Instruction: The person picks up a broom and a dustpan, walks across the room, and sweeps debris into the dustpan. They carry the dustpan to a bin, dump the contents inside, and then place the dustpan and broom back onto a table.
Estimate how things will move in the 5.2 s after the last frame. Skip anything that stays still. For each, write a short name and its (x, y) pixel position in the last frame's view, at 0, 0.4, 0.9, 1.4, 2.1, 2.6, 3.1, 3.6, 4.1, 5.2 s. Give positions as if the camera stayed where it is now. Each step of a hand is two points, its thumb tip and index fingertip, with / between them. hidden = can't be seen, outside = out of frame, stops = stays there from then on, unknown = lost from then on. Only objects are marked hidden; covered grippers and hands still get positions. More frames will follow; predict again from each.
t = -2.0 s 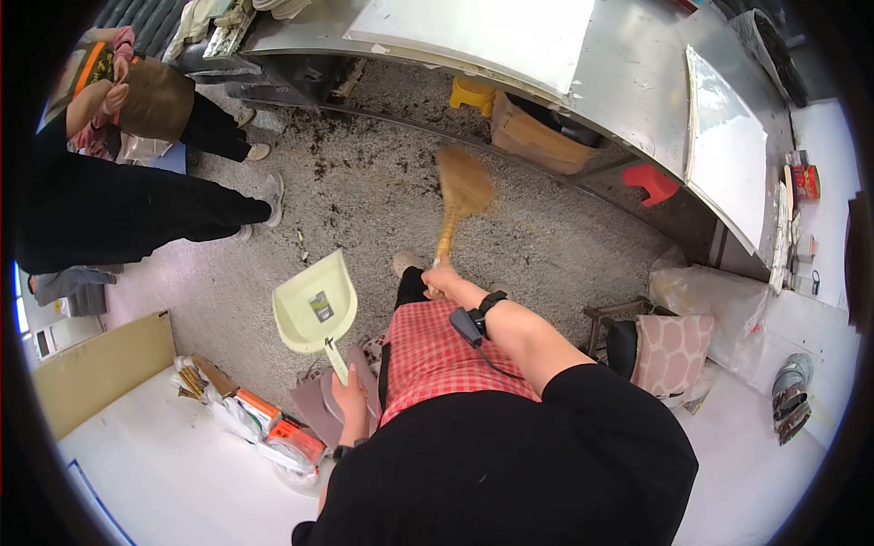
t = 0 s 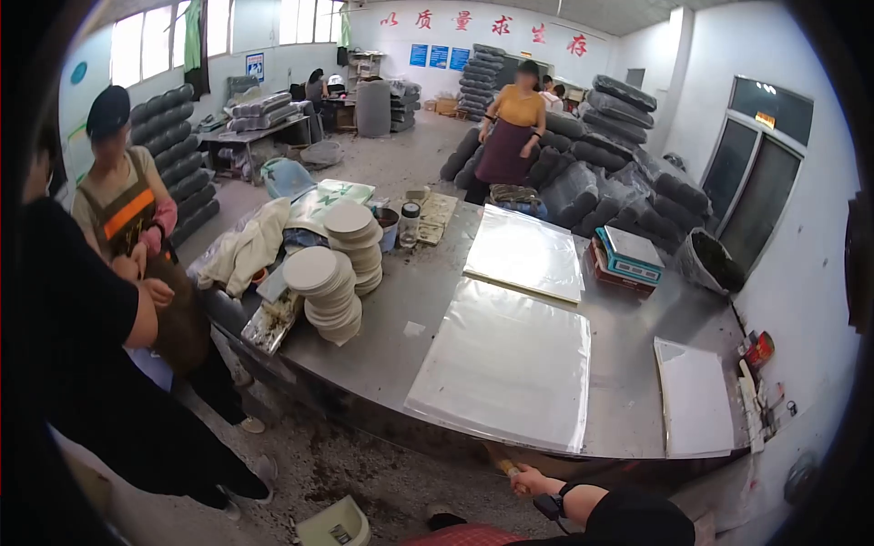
pale green plastic dustpan: (336, 528) (342, 516) (334, 539) outside outside (302, 540) (328, 515) (317, 526) (302, 514) outside
straw hand broom: (503, 463) (505, 457) (492, 458) (425, 469) (400, 450) (354, 394) (379, 411) (368, 439) (365, 443) (383, 504)
left hand: (366, 532)/(361, 534) (364, 511)/(359, 512) outside outside outside outside (362, 542)/(364, 545) outside outside outside
right hand: (511, 485)/(517, 463) (502, 473)/(510, 454) (505, 482)/(504, 467) (491, 485)/(487, 470) (445, 480)/(450, 466) (370, 425)/(372, 415) (431, 461)/(429, 440) (429, 472)/(421, 453) (430, 475)/(429, 460) outside/(408, 537)

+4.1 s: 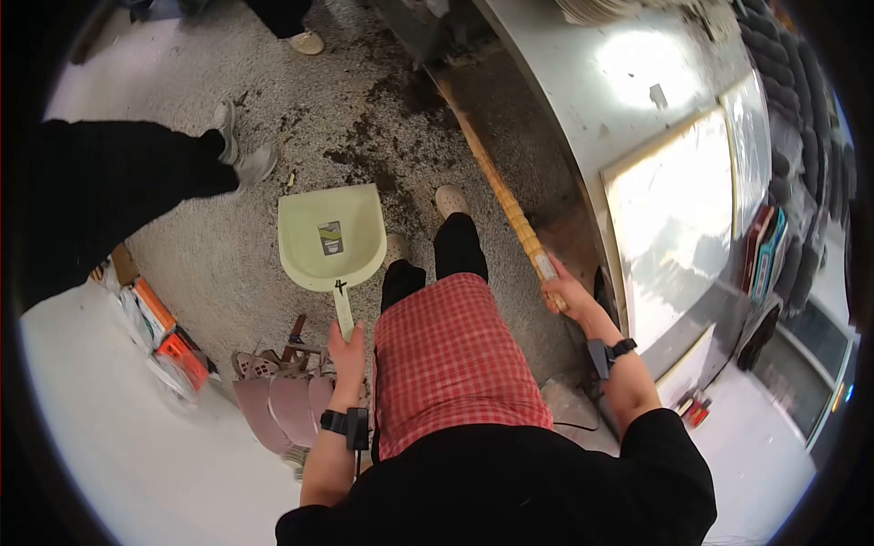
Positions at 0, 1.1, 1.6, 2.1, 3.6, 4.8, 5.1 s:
pale green plastic dustpan: (330, 240) (316, 330) (235, 257) (210, 242) (108, 191) (157, 191) (145, 156)
straw hand broom: (488, 167) (452, 267) (389, 145) (323, 93) (178, 51) (252, 111) (250, 8)
left hand: (358, 323)/(353, 328) (342, 394)/(340, 396) (260, 334)/(259, 339) (231, 313)/(231, 320) (113, 249)/(114, 256) (158, 263)/(158, 265) (138, 231)/(137, 232)
right hand: (545, 287)/(549, 255) (420, 349)/(444, 320) (373, 248)/(399, 219) (394, 217)/(408, 184) (200, 99)/(209, 88) (282, 233)/(296, 206) (266, 79)/(277, 63)

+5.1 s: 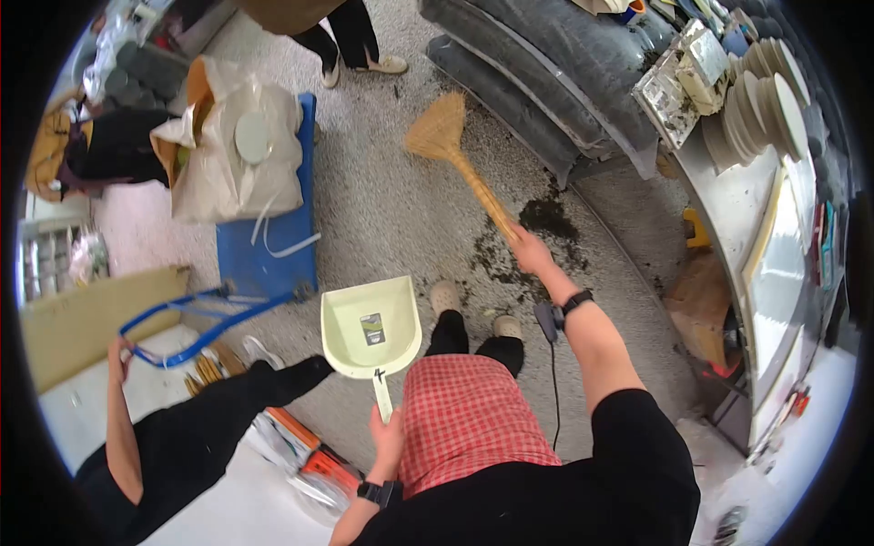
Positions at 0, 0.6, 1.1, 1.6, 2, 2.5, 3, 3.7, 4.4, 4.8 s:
pale green plastic dustpan: (371, 329) (354, 299) (397, 272) (481, 313) (511, 336) (509, 322) (474, 256) (497, 286) (465, 293) (542, 326)
straw hand broom: (456, 158) (403, 136) (537, 234) (570, 286) (587, 346) (622, 399) (628, 317) (571, 334) (680, 269) (687, 268)
left hand: (398, 410)/(394, 410) (368, 385)/(364, 384) (390, 366)/(383, 367) (448, 389)/(442, 386) (470, 404)/(464, 402) (464, 390)/(459, 388) (443, 329)/(440, 323) (463, 359)/(457, 357) (475, 384)/(470, 385) (550, 412)/(541, 412)
right hand: (513, 245)/(513, 227) (452, 205)/(450, 190) (542, 340)/(547, 328) (552, 397)/(560, 383) (553, 470)/(563, 458) (564, 463)/(569, 461) (562, 330)/(581, 339) (553, 464)/(575, 439) (662, 295)/(668, 287) (723, 345)/(719, 314)

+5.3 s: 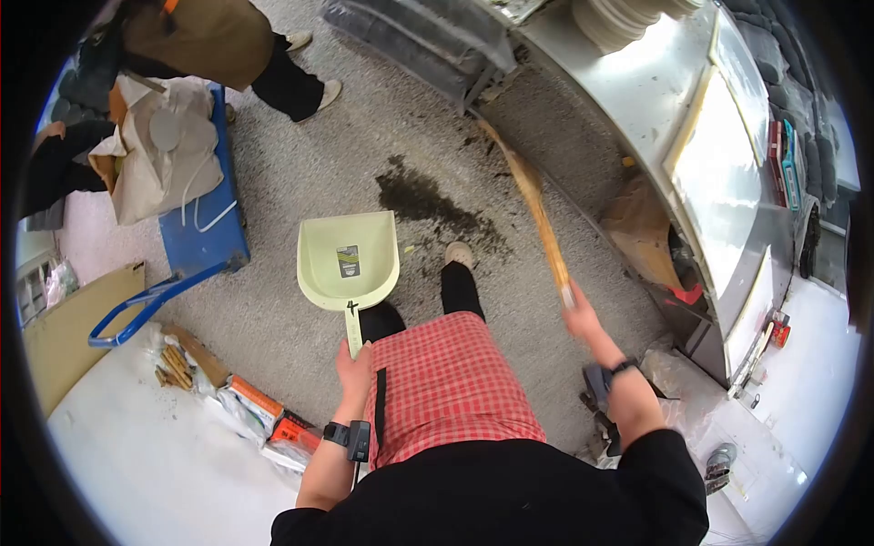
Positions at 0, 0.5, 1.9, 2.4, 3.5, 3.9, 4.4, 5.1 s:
pale green plastic dustpan: (348, 262) (271, 286) (259, 366) (253, 336) (299, 306) (320, 286) (327, 289) (346, 287)
straw hand broom: (534, 202) (397, 282) (442, 358) (337, 340) (357, 297) (371, 310) (389, 333) (385, 343)
left hand: (367, 346)/(364, 348) (278, 359)/(275, 360) (256, 409)/(258, 414) (247, 370)/(249, 377) (287, 332)/(287, 334) (301, 307)/(300, 308) (303, 306)/(302, 304) (322, 308)/(321, 306)
right hand: (562, 314)/(570, 281) (438, 397)/(446, 363) (404, 400)/(425, 386) (346, 448)/(359, 426) (396, 400)/(392, 372) (382, 422)/(391, 396) (389, 459)/(402, 436) (383, 470)/(395, 448)

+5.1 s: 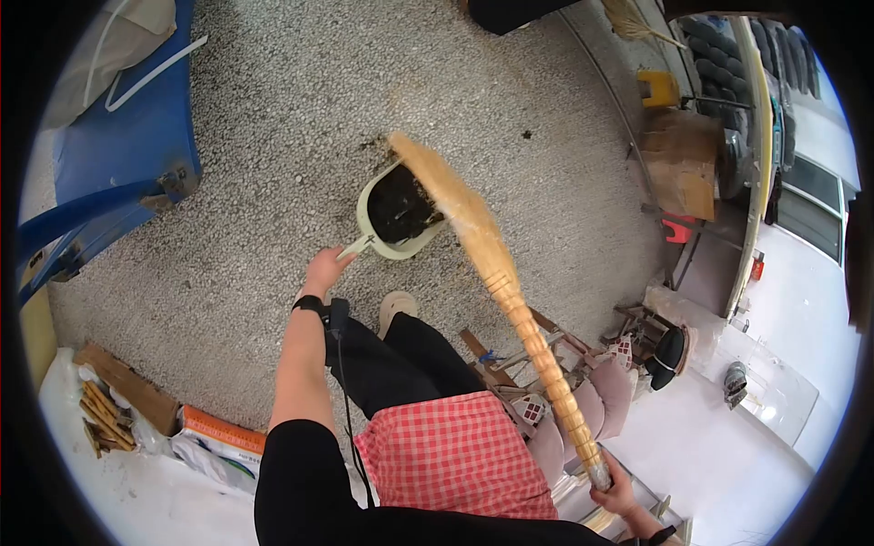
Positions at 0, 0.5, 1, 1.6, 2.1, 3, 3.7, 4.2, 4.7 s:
pale green plastic dustpan: (397, 213) (352, 247) (327, 292) (374, 258) (441, 184) hidden hidden hidden hidden
straw hand broom: (508, 295) (517, 217) (499, 307) (441, 328) (538, 392) hidden hidden hidden hidden
left hand: (354, 257)/(343, 256) (320, 302)/(310, 304) (296, 340)/(284, 335) (350, 298)/(342, 303) (365, 319)/(354, 325) unknown
right hand: (595, 489)/(606, 448) (563, 389)/(574, 337) (612, 450)/(608, 414) (544, 519)/(544, 474) outside outside (702, 523)/(698, 509) unknown

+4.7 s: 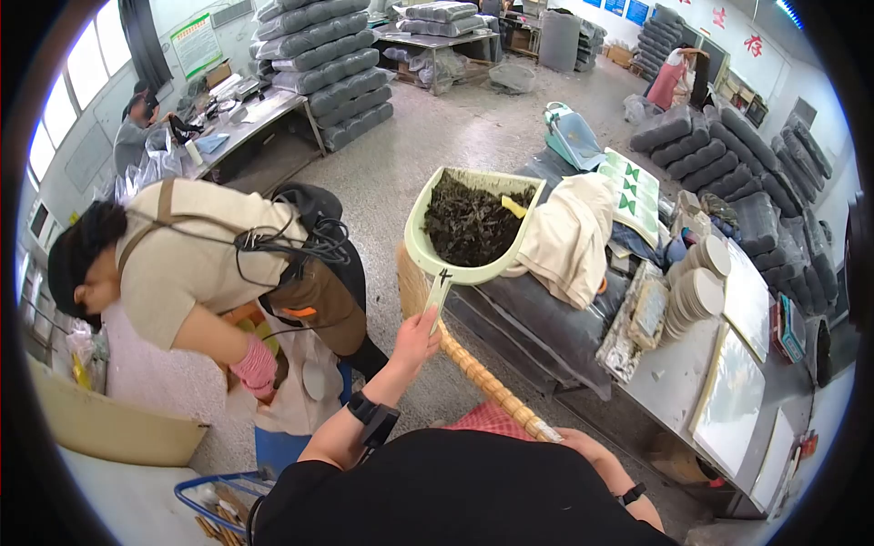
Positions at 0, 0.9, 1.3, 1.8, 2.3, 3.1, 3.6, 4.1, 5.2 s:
pale green plastic dustpan: (470, 229) (420, 80) (348, 81) (274, 98) (249, 112) (248, 121) (244, 120) (293, 99) (417, 56)
straw hand broom: (444, 341) (424, 113) (363, 79) (294, 65) (257, 91) (218, 132) hidden hidden hidden
left hand: (433, 310)/(437, 323) (416, 117)/(417, 124) (346, 102)/(349, 107) (289, 107)/(294, 109) (271, 112)/(275, 113) (265, 110)/(265, 113) (247, 115)/(246, 118) (275, 105)/(273, 108) (394, 59)/(391, 60)
right hand: (555, 447)/(542, 439) (466, 178)/(472, 180) (409, 110)/(413, 111) (354, 74)/(348, 73) (297, 82)/(292, 81) (250, 126)/(245, 129) (212, 168)/(213, 173) (243, 202)/(242, 204) (438, 89)/(438, 91)

